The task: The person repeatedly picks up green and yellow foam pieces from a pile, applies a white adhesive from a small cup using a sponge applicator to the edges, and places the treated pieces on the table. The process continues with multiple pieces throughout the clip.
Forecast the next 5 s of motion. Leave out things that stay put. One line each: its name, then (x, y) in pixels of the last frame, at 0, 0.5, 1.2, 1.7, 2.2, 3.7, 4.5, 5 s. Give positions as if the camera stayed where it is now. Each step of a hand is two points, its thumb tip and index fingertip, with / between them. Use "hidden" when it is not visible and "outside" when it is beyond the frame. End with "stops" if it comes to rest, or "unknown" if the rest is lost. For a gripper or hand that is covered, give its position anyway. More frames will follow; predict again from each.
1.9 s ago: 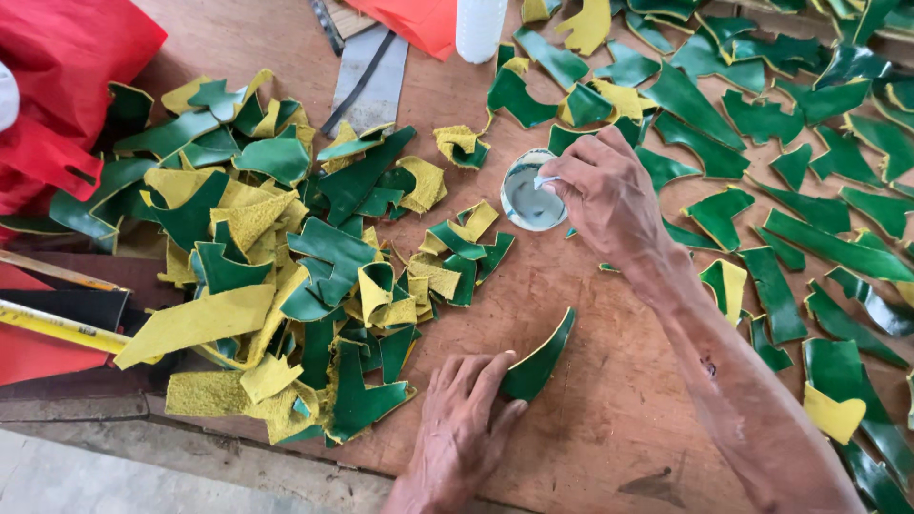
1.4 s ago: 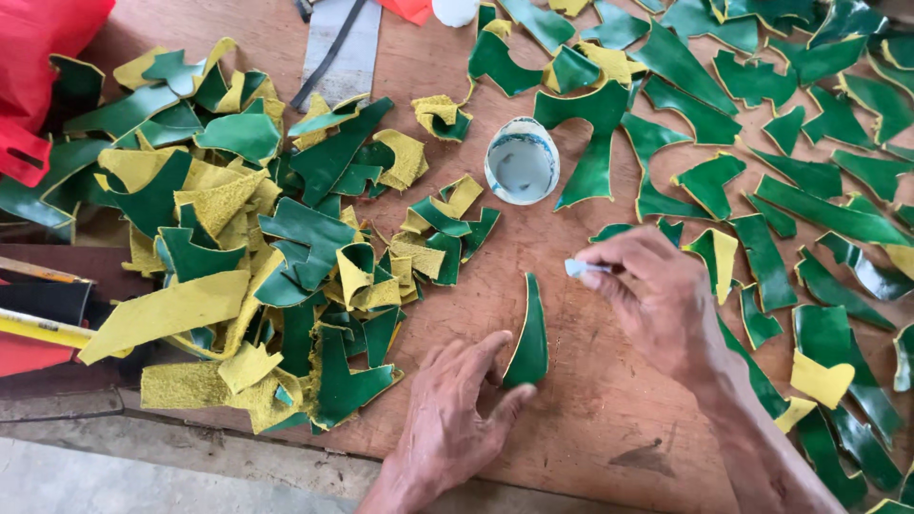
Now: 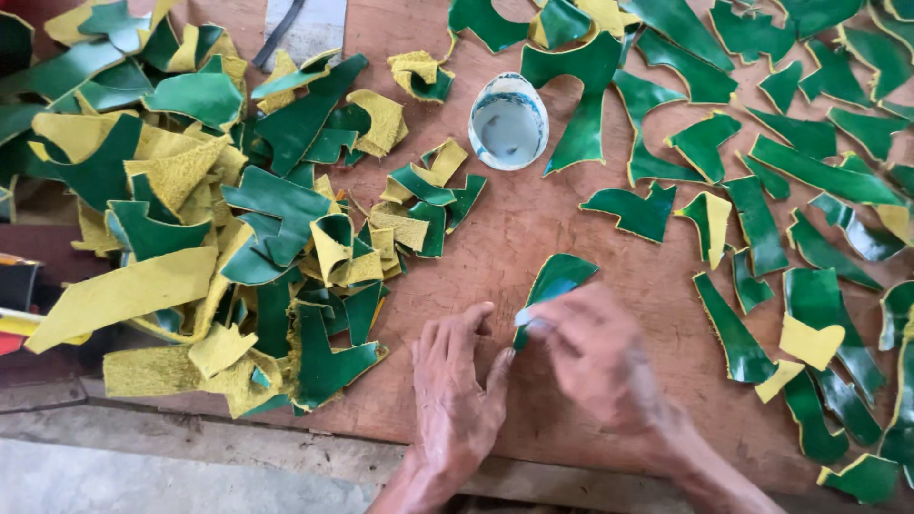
small pale blue sponge applicator: (526, 317) (572, 266) (541, 290) (521, 322) (547, 283) (524, 374) (554, 349) (537, 320)
curved triangular green foam piece: (550, 286) (544, 295) (533, 312) (550, 287) (534, 312) (506, 396) (545, 309) (526, 317)
left hand: (507, 357)/(486, 304) (507, 360)/(476, 300) (505, 362)/(473, 307) (496, 360)/(472, 309) (485, 347)/(464, 309) (459, 350)/(443, 327) (483, 355)/(459, 313) (509, 403)/(473, 342)
right hand: (544, 327)/(532, 309) (570, 282)/(572, 267) (549, 295)/(543, 281) (530, 331)/(529, 314) (548, 290)/(550, 274) (531, 386)/(530, 372) (561, 361)/(557, 345) (540, 330)/(542, 311)

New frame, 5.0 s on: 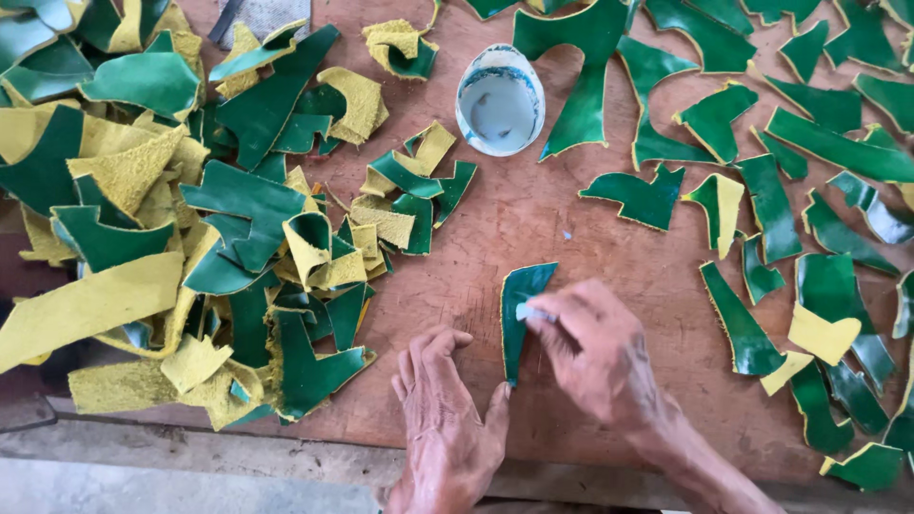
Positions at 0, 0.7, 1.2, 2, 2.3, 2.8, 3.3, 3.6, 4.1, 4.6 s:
small pale blue sponge applicator: (528, 311) (525, 261) (519, 309) (503, 362) (533, 281) (591, 257) (594, 289) (594, 296) (596, 298) (634, 314)
left hand: (499, 397)/(460, 335) (499, 396)/(455, 340) (498, 398)/(453, 344) (498, 396)/(456, 342) (496, 397)/(453, 344) (486, 397)/(461, 342) (531, 356)/(500, 307) (538, 342)/(515, 282) (534, 345)/(512, 281) (520, 356)/(505, 286)
right hand: (531, 321)/(534, 302) (524, 265)/(527, 252) (519, 320)/(524, 303) (518, 367)/(507, 344) (534, 284)/(538, 268) (589, 260)/(597, 250) (590, 296)/(598, 281) (594, 301)/(600, 283) (618, 309)/(606, 287) (633, 325)/(647, 302)

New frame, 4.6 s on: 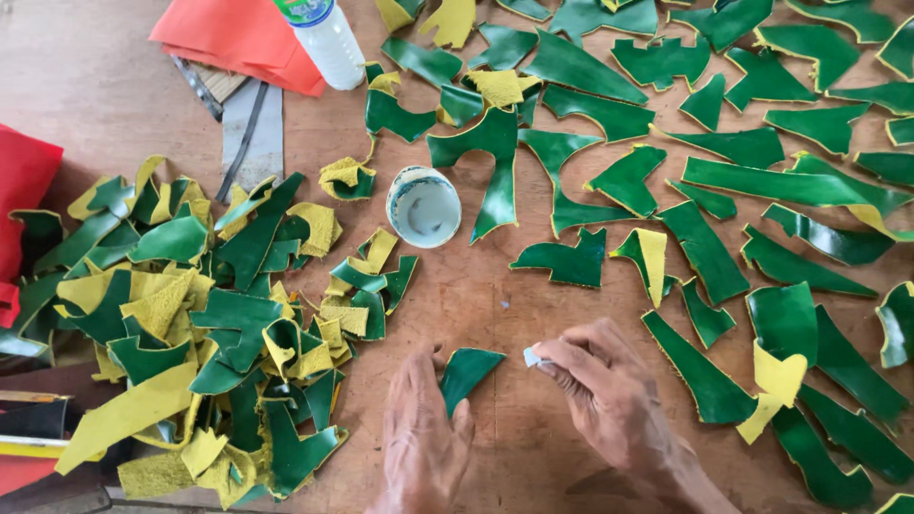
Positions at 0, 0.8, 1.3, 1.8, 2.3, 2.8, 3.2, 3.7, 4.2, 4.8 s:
small pale blue sponge applicator: (534, 357) (545, 384) (550, 379) (543, 370) (517, 368) (473, 389) (460, 394) (505, 366) (521, 333) (406, 201)
curved triangular green foam piece: (466, 371) (551, 47) (558, 17) (536, 0) (536, 0) (536, 0) (536, 0) (536, 0) hidden hidden
notched L-shaped green foam piece: (238, 316) (238, 316) (238, 316) (238, 316) (238, 316) (238, 316) (212, 332) (420, 367) (398, 362) (384, 364)
left hand: (461, 407)/(434, 346) (532, 55)/outside (541, 4)/outside (398, 237)/(390, 220) (447, 420)/(432, 389) (255, 349)/(168, 271) (206, 336)/(190, 314) (403, 357)/(400, 341) (550, 488)/(562, 413) (381, 383)/(365, 343)
right hand: (540, 366)/(539, 345) (548, 390)/(559, 370) (550, 382)/(565, 367) (547, 374)/(554, 358) (520, 371)/(523, 352) (482, 395)/(478, 376) (468, 401)/(464, 380) (518, 371)/(519, 355) (534, 335)/(530, 317) (412, 196)/(397, 192)

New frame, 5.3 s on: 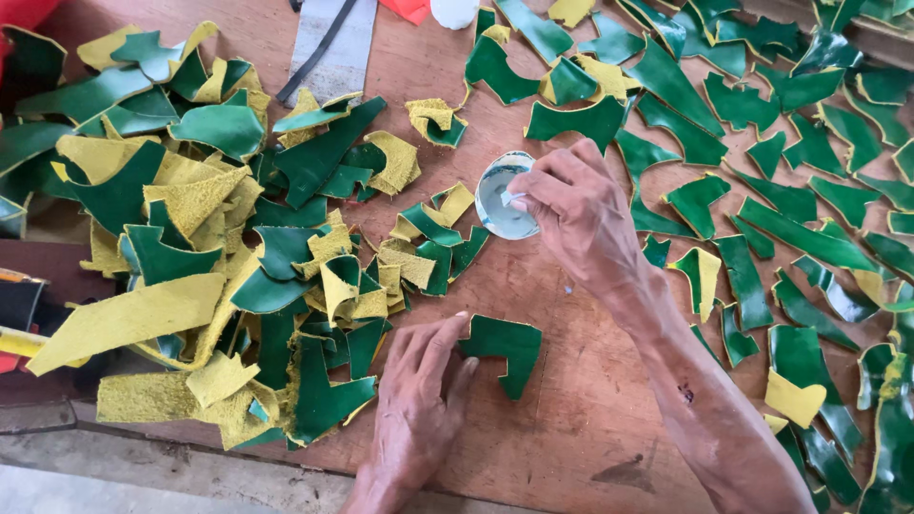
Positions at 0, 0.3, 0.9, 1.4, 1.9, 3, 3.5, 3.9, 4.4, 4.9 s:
small pale blue sponge applicator: (513, 198) (519, 177) (583, 336) (543, 342) (535, 326) (527, 373) (513, 371) (522, 381) (598, 376) (545, 316)
notched L-shaped green foam piece: (508, 344) (515, 338) (545, 348) (540, 356) (534, 358) (544, 338) (538, 333) (538, 339) (545, 356) (545, 363)
left hand: (471, 365)/(461, 313) (464, 352)/(464, 305) (549, 406)/(523, 334) (511, 393)/(502, 333) (510, 394)/(506, 349) (486, 382)/(488, 344) (452, 375)/(452, 347) (451, 375)/(455, 348) (513, 410)/(504, 347) (505, 401)/(502, 342)
right hand: (523, 202)/(517, 189) (526, 188)/(519, 167) (585, 348)/(584, 327) (559, 349)/(550, 336) (549, 342)/(542, 324) (542, 386)/(542, 369) (524, 383)/(524, 366) (520, 389)/(517, 370) (605, 386)/(603, 367) (553, 323)/(554, 308)

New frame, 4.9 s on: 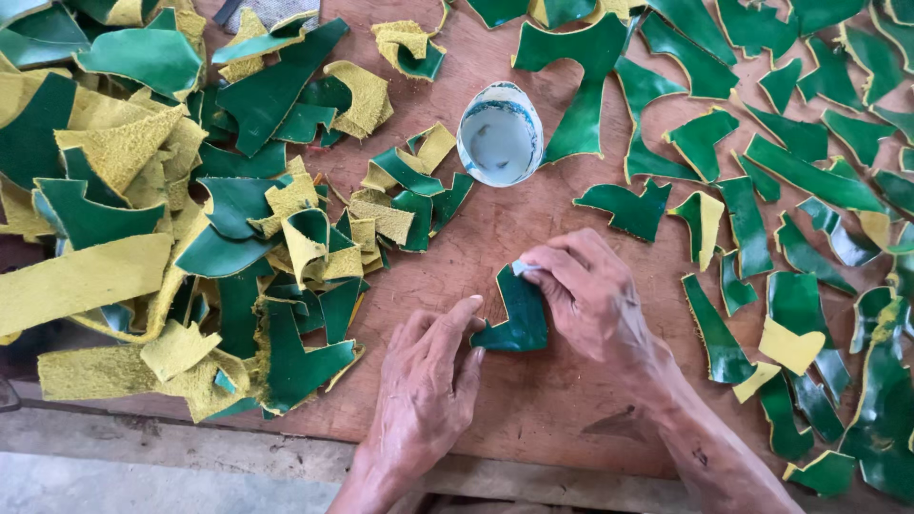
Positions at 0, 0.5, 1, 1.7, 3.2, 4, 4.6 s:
small pale blue sponge applicator: (523, 267) (507, 270) (504, 336) (500, 368) (572, 360) (579, 387) (583, 383)
notched L-shaped green foam piece: (521, 317) (517, 320) (514, 301) (527, 317) (545, 322) outside outside
left hand: (479, 357)/(475, 295) (475, 358)/(476, 297) (474, 357)/(475, 297) (407, 333)/(411, 304) (502, 357)/(525, 308) (647, 34)/outside outside
right hand: (532, 275)/(533, 258) (522, 286)/(515, 270) (534, 339)/(512, 317) (505, 375)/(505, 360) (582, 362)/(582, 349) (593, 393)/(602, 380) (588, 391)/(600, 379)

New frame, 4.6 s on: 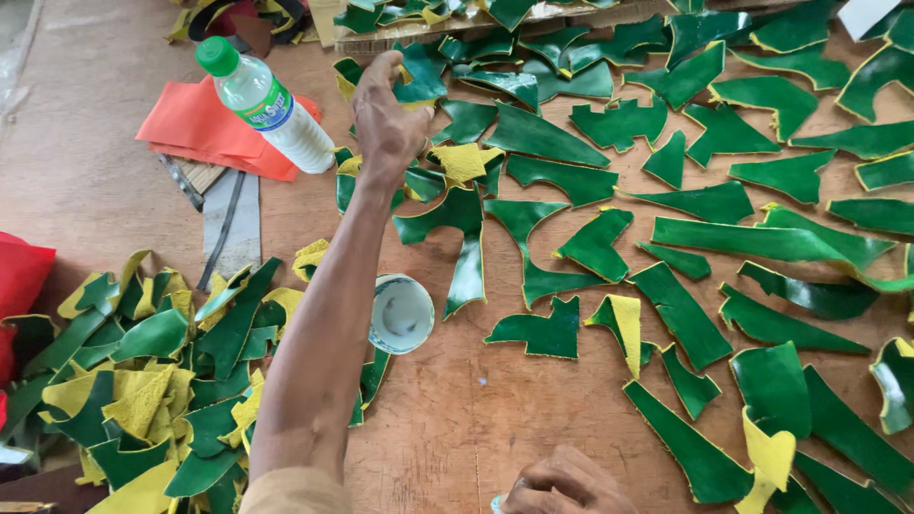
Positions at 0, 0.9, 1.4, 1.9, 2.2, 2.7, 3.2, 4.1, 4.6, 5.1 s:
small pale blue sponge applicator: (498, 504) (483, 479) (435, 486) (439, 479) (502, 444) (440, 372) (458, 368) (403, 432) (404, 411) (401, 420)
green L-shaped foam piece with frayed yellow edge: outside outside (270, 505) (351, 495) (395, 457) (398, 422) (407, 446) (407, 436) stops
left hand: (429, 103)/(399, 46) (219, 509)/(212, 485) outside/(252, 497) outside/(347, 478) (410, 474)/(364, 402) (479, 454)/(436, 387) outside (392, 485)/(381, 463) outside (393, 507)/(389, 472)
right hand: (514, 510)/(509, 497) (497, 480)/(487, 466) (449, 488)/(442, 475) (450, 481)/(452, 463) (512, 443)/(518, 428) (459, 377)/(436, 363) (467, 369)/(453, 359) (420, 423)/(394, 422) (411, 417)/(404, 404) (406, 419)/(393, 408)

